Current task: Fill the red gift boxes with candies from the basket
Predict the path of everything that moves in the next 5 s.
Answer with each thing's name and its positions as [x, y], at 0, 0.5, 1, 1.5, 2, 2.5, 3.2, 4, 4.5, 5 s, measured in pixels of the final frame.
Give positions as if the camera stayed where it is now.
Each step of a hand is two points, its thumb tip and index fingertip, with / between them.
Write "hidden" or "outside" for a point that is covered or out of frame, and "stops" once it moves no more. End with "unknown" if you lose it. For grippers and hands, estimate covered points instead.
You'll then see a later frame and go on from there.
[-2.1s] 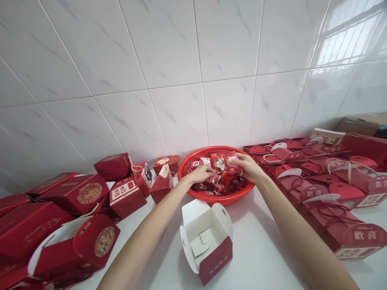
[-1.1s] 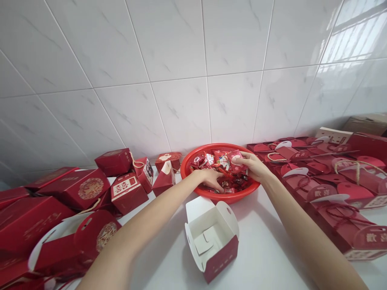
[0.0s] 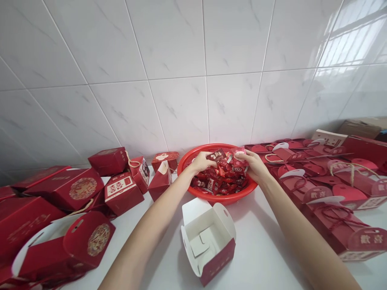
left hand: [217, 166]/[219, 161] [220, 161]/[216, 151] [218, 155]/[217, 146] [217, 157]/[219, 152] [213, 162]/[220, 160] [216, 186]/[227, 170] [206, 163]/[213, 152] [208, 180]/[221, 188] [219, 197]/[231, 182] [225, 193]/[230, 192]
right hand: [234, 154]/[236, 153] [232, 155]/[236, 155] [227, 159]/[227, 159] [228, 159]/[228, 158] [232, 155]/[234, 155] [235, 154]/[237, 153] [233, 155]/[236, 156] stops

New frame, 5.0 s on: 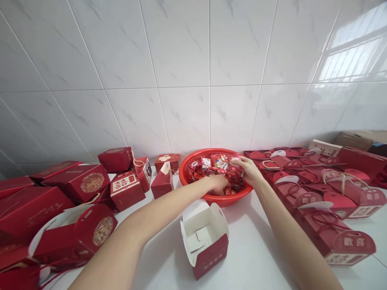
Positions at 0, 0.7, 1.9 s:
left hand: [223, 196]/[228, 195] [222, 169]/[223, 157] [220, 164]/[220, 157]

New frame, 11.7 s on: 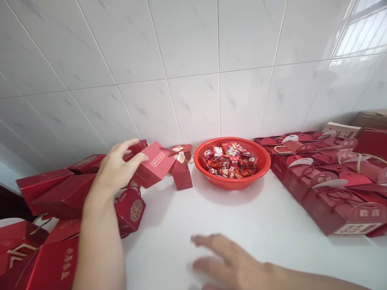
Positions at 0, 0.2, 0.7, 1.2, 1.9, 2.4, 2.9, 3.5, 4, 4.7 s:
red gift box with cord handles: [152, 164] [166, 169] [230, 202] [245, 214] [231, 216] [228, 212] [235, 219] stops
left hand: [149, 155]/[143, 143] [144, 157]/[158, 138] [208, 185]/[221, 168] [249, 217]/[257, 214] [222, 219]/[231, 196] [217, 234]/[225, 191] [237, 234]/[239, 197] [222, 158]/[226, 158] [225, 167]/[231, 158] [226, 166]/[231, 160]

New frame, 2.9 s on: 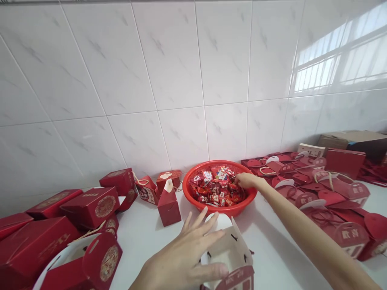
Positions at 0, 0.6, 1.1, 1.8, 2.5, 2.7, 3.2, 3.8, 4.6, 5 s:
handful of red and brown wrapped candies: hidden hidden [235, 181] [230, 181] [232, 174] [233, 173] [234, 171] [232, 174] stops
left hand: [231, 281]/[230, 230] [212, 184]/[216, 184] [216, 193]/[221, 183] [217, 192]/[222, 185] [224, 192]/[222, 193] [231, 198]/[231, 195] [229, 190]/[229, 191] [228, 174]/[228, 173] [232, 208]/[237, 195] [229, 210]/[231, 207]
right hand: [240, 184]/[235, 186] [237, 184]/[229, 185] [235, 180]/[230, 181] [227, 182]/[225, 183] [230, 176]/[230, 174] [231, 176]/[232, 175] [232, 173]/[232, 171] [230, 172]/[230, 169] [232, 176]/[232, 172] [231, 173]/[233, 175]

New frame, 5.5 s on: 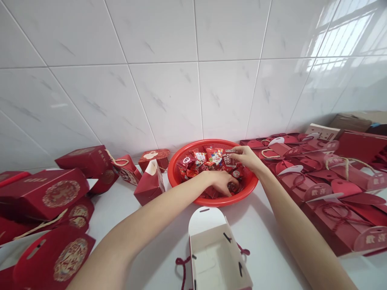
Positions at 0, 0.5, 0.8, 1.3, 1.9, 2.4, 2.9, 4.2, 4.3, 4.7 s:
left hand: [229, 196]/[239, 192] [227, 186]/[223, 183] [230, 176]/[221, 178] [222, 171]/[220, 165] [220, 164]/[218, 166] [221, 153]/[220, 157] [216, 151]/[218, 151] [221, 154]/[221, 150] [214, 156]/[219, 152] [212, 163]/[218, 164]
right hand: [229, 156]/[230, 157] [230, 154]/[230, 155] [230, 154]/[230, 154] [229, 155]/[230, 155] [229, 155]/[230, 156] [229, 153]/[231, 153] [229, 152]/[230, 151] stops

